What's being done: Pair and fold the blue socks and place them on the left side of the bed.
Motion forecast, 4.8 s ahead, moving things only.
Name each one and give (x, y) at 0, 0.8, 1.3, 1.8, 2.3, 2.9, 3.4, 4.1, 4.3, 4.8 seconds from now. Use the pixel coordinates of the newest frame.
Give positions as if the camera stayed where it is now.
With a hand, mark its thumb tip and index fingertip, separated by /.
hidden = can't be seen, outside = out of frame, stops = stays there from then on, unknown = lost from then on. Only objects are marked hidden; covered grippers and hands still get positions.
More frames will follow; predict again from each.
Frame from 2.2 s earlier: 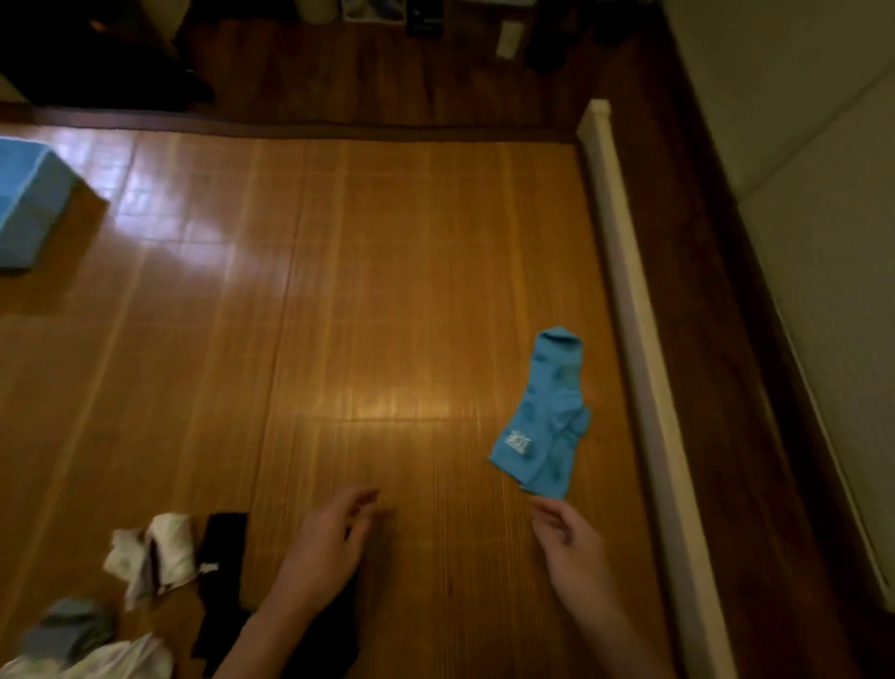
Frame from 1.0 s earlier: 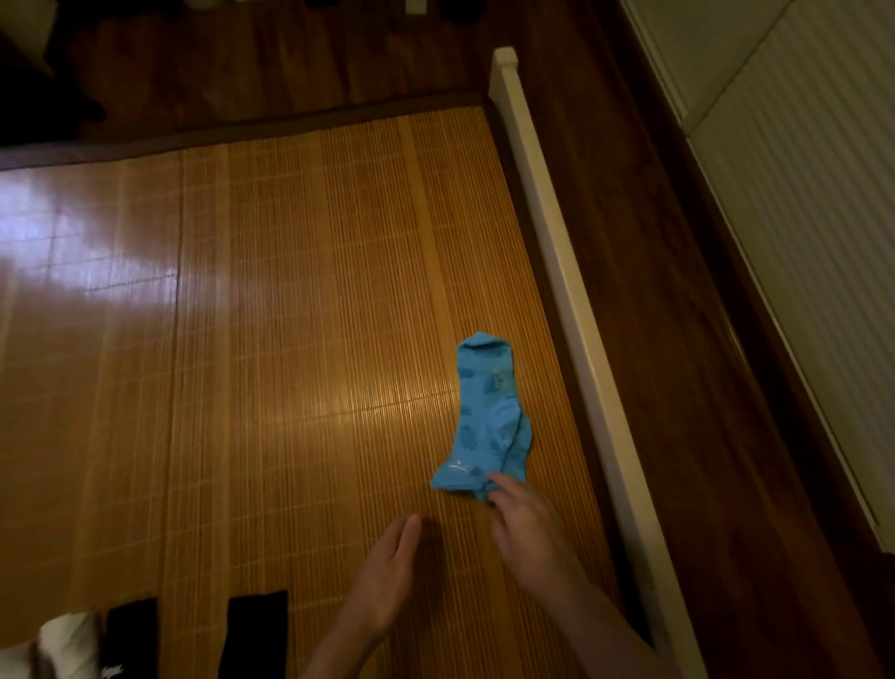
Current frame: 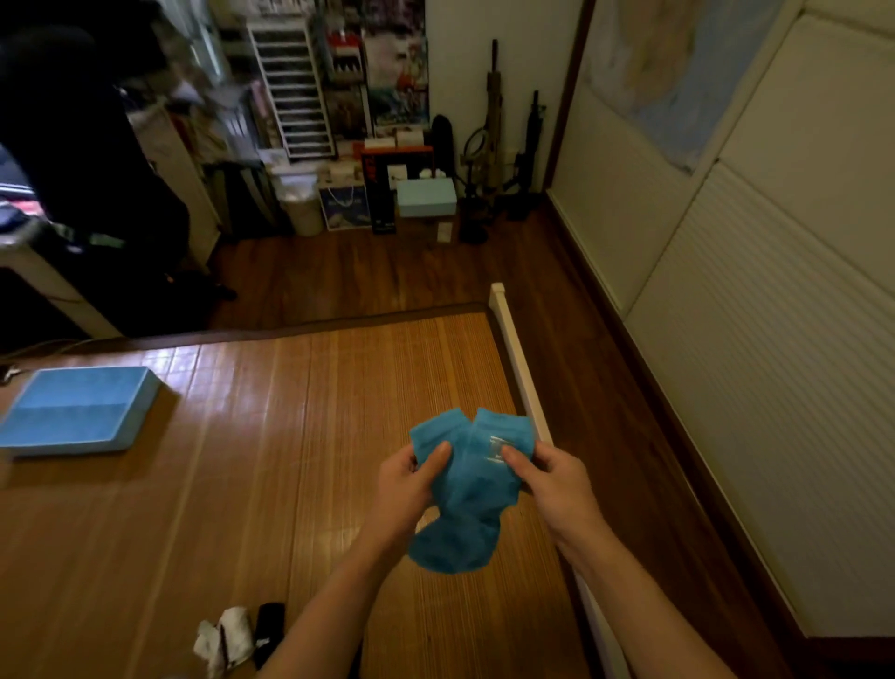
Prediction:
pair of blue socks: (467, 490) (442, 527) (431, 520) (415, 504) (408, 501) (400, 515) (449, 465) (443, 436) (440, 435) (441, 456)
left hand: (446, 443)/(453, 437) (426, 425)/(454, 426) (402, 421)/(442, 412) (387, 427)/(437, 416) (390, 430)/(417, 404) (379, 418)/(416, 405) (420, 519)/(424, 508) (344, 461)/(356, 444) (335, 457)/(357, 431) (348, 472)/(359, 429)
right hand: (503, 448)/(498, 436) (443, 437)/(435, 426) (429, 432)/(429, 422) (417, 436)/(417, 429) (434, 418)/(436, 420) (415, 423)/(428, 395) (530, 344)/(530, 339) (585, 369)/(582, 365) (573, 371)/(559, 366) (536, 418)/(534, 404)

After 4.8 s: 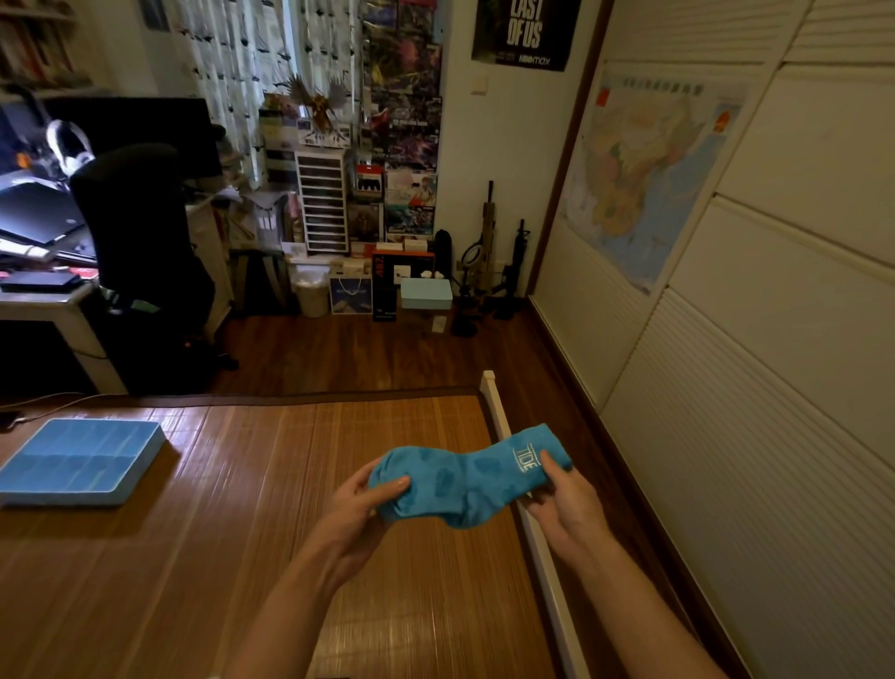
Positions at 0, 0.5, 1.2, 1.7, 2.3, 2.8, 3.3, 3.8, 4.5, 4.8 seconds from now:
pair of blue socks: (470, 480) (450, 503) (423, 505) (453, 510) (466, 496) (440, 484) (432, 500) (460, 501) (453, 521) (458, 529)
left hand: (403, 486)/(404, 459) (425, 497)/(426, 486) (431, 500)/(436, 489) (415, 518)/(417, 508) (439, 521)/(447, 509) (429, 497)/(439, 490) (413, 473)/(433, 470) (430, 489)/(442, 486) (406, 467)/(446, 490) (448, 487)/(464, 493)
right hand: (538, 458)/(537, 449) (483, 479)/(483, 454) (426, 529)/(427, 488) (484, 498)/(479, 494) (478, 492)/(483, 462) (451, 519)/(453, 492) (454, 523)/(452, 506) (495, 470)/(481, 461) (469, 465)/(462, 450) (450, 468)/(448, 435)

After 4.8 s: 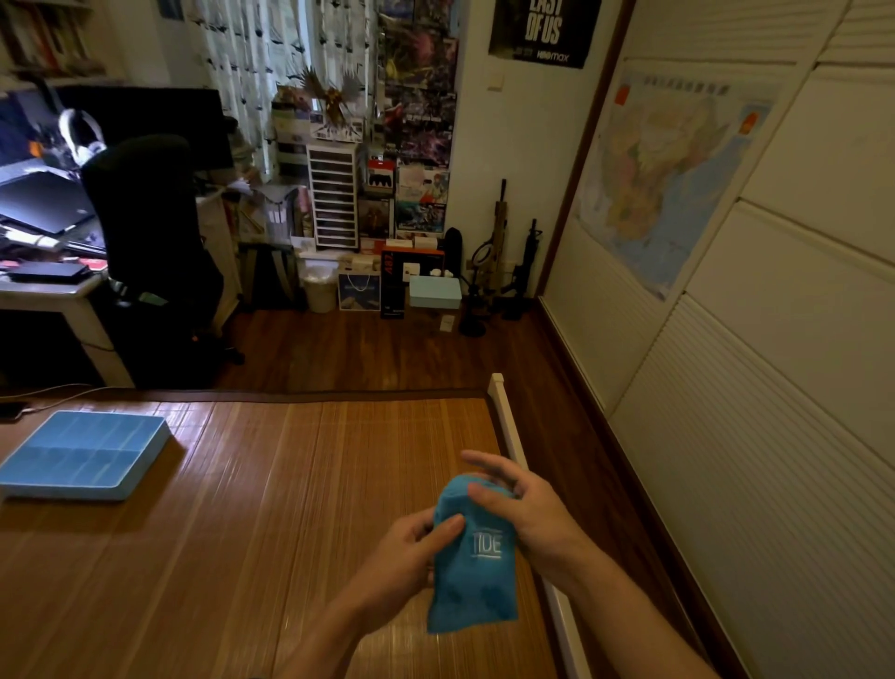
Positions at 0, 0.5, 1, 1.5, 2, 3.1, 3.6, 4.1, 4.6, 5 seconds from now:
pair of blue socks: (473, 554) (470, 543) (473, 550) (471, 547) (487, 540) (484, 529) (481, 525) (485, 543) (480, 545) (481, 556)
left hand: (463, 508)/(479, 513) (448, 477)/(465, 481) (448, 477)/(474, 489) (450, 485)/(468, 493) (473, 501)/(486, 492) (461, 495)/(475, 471) (461, 496)/(474, 473) (472, 491)/(481, 501) (484, 546)/(476, 486) (489, 538)/(482, 525)
right hand: (466, 489)/(464, 452) (471, 481)/(465, 469) (484, 468)/(467, 485) (483, 477)/(471, 475) (493, 478)/(485, 469) (496, 486)/(487, 465) (506, 494)/(486, 469) (510, 508)/(488, 499) (493, 532)/(481, 487) (491, 540)/(478, 504)

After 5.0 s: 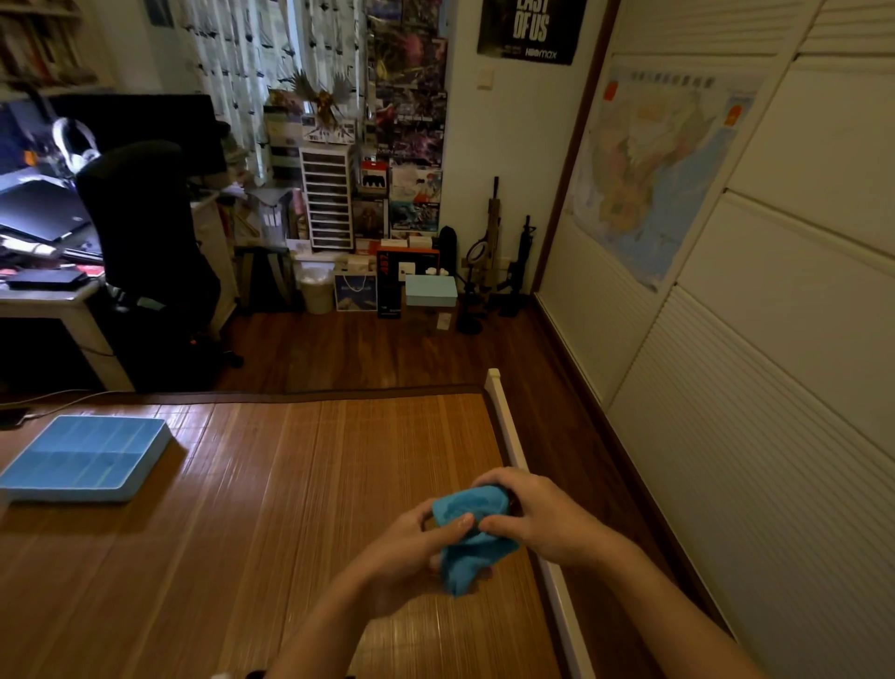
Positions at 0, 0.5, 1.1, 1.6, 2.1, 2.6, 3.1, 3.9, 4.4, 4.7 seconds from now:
pair of blue socks: (471, 536) (465, 540) (465, 537) (479, 560) (478, 554) (486, 525) (472, 527) (494, 520) (482, 520) (481, 524)
left hand: (478, 518)/(474, 508) (461, 495)/(483, 535) (469, 562)/(468, 478) (466, 576)/(478, 534) (478, 569)/(481, 544) (495, 532)/(499, 516) (493, 494)/(494, 493) (466, 489)/(483, 466) (495, 499)/(470, 461) (501, 502)/(490, 494)
right hand: (481, 520)/(469, 487) (480, 528)/(469, 504) (469, 573)/(456, 454) (478, 583)/(473, 542) (475, 563)/(472, 528) (466, 550)/(451, 533) (445, 549)/(437, 542) (459, 518)/(447, 518) (454, 524)/(450, 520) (463, 525)/(459, 526)

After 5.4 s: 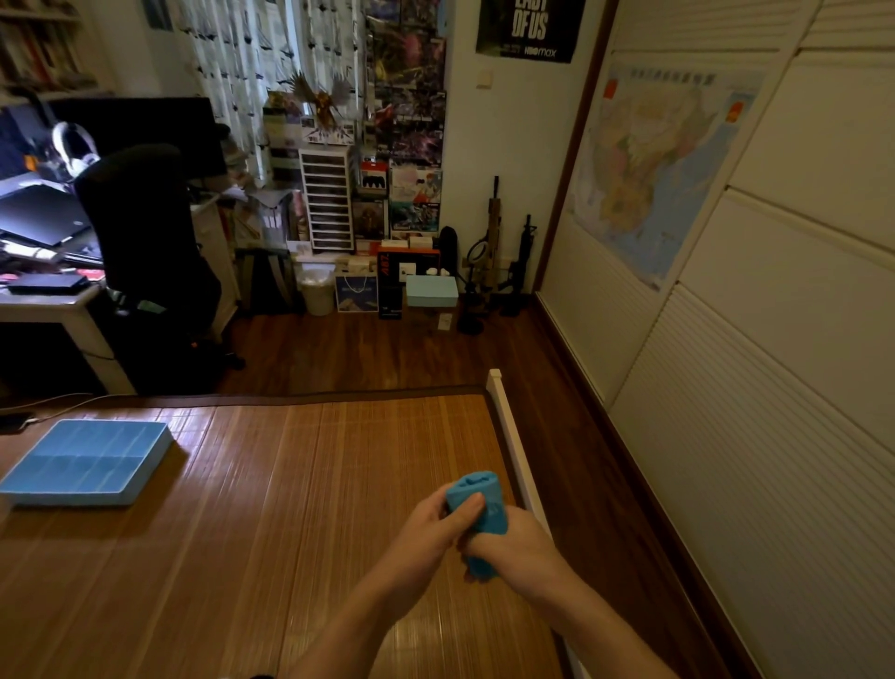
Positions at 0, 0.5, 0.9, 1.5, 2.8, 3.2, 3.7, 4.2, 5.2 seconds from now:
pair of blue socks: (478, 521) (470, 525) (466, 520) (449, 525) (377, 571) (272, 654) outside outside outside
left hand: (476, 495)/(487, 486) (464, 499)/(470, 491) (455, 493)/(473, 486) (462, 499)/(468, 509) (374, 528)/(407, 546) (285, 616)/(307, 627) outside outside outside/(189, 678)
right hand: (458, 544)/(455, 526) (444, 540)/(457, 513) (465, 499)/(450, 512) (433, 544)/(447, 495) (384, 594)/(386, 558) outside/(285, 634) outside/(218, 667) outside outside/(284, 677)

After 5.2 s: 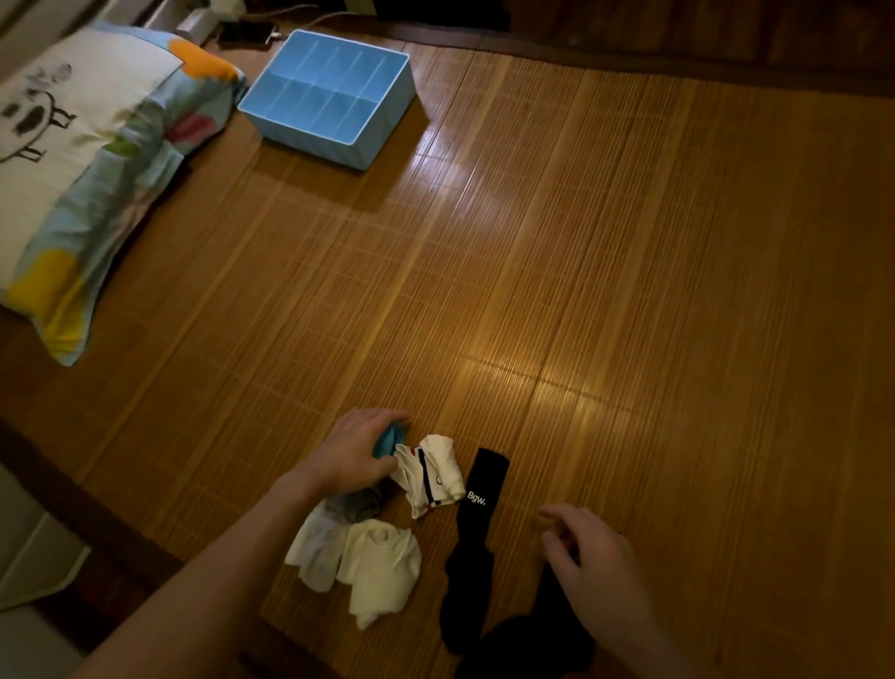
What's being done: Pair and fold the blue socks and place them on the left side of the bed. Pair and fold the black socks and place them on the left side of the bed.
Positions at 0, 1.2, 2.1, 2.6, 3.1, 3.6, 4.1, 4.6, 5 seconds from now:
black sock with white logo: (471, 550) (522, 567) hidden hidden hidden hidden hidden hidden hidden
black sock: (554, 623) (575, 616) hidden hidden hidden hidden hidden hidden hidden
left hand: (397, 457)/(407, 411) (530, 561)/(529, 550) unknown
right hand: (543, 526)/(531, 502) (573, 577)/(603, 610) unknown

